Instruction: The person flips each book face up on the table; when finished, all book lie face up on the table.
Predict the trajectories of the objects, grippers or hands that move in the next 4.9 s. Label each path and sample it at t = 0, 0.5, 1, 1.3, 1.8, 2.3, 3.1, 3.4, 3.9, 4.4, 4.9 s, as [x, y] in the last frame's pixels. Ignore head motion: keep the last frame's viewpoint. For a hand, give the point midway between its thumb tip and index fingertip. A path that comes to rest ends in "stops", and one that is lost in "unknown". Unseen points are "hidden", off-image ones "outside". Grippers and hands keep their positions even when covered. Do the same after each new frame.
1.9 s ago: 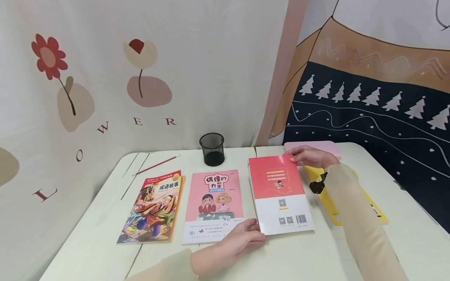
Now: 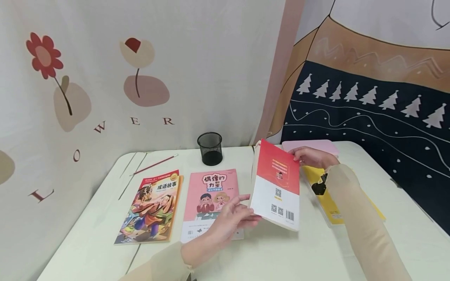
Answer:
red and white book: [276, 185] [274, 183] [275, 179] [275, 177] [277, 178] [277, 175] [281, 179] [279, 179] [274, 181] [275, 186] [278, 191]
left hand: [248, 204] [244, 203] [244, 204] [241, 205] [244, 205] [243, 205] [250, 212] [246, 210] [240, 207] [242, 213] [246, 222]
right hand: [282, 159] [284, 158] [283, 152] [284, 149] [287, 147] [289, 143] [284, 143] [284, 142] [284, 146] [285, 152] [284, 155]

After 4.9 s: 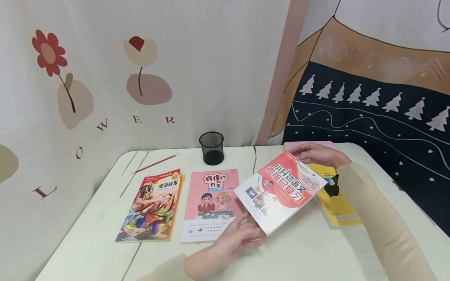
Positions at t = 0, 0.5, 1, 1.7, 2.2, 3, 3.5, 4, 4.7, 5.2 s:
red and white book: [280, 191] [283, 194] [283, 198] [278, 203] [277, 205] [278, 205] [277, 202] stops
left hand: [247, 222] [254, 227] [264, 241] [269, 250] [270, 249] [246, 217] [251, 225] [253, 225] [255, 222] [259, 213]
right hand: [286, 156] [282, 156] [271, 162] [259, 170] [269, 167] [288, 180] [278, 174] [276, 173] [280, 171] [292, 166]

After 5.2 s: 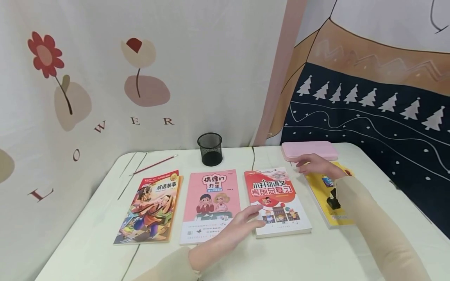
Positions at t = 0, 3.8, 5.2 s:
left hand: [258, 214] [338, 229] [332, 224]
right hand: [291, 167] [335, 161] [343, 145]

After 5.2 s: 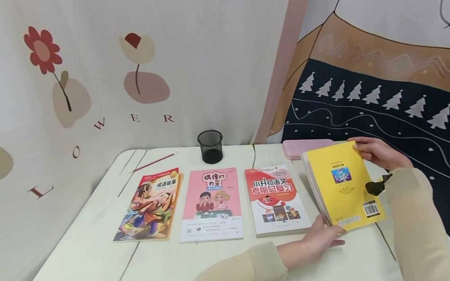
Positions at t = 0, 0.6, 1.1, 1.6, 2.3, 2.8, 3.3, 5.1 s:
yellow book: [343, 185] [342, 186] [340, 187] [340, 185] [340, 179] [342, 171] [350, 173] [342, 177]
left hand: [334, 224] [331, 224] [325, 216] [321, 209] [320, 205] [325, 207] [329, 212] [299, 191]
right hand: [345, 144] [344, 147] [340, 148] [339, 149] [345, 145] [352, 136] unknown

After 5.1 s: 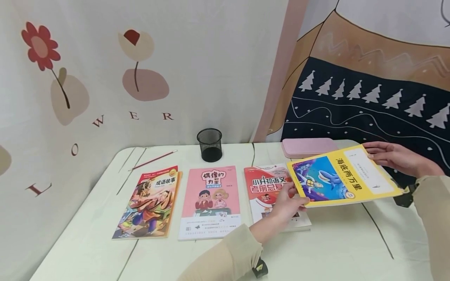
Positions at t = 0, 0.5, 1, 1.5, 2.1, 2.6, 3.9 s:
yellow book: [342, 176] [337, 178] [336, 177] [337, 178] [347, 195] [345, 198] [341, 199]
left hand: [299, 189] [297, 189] [296, 189] [300, 193] [326, 223] [336, 237] [313, 207]

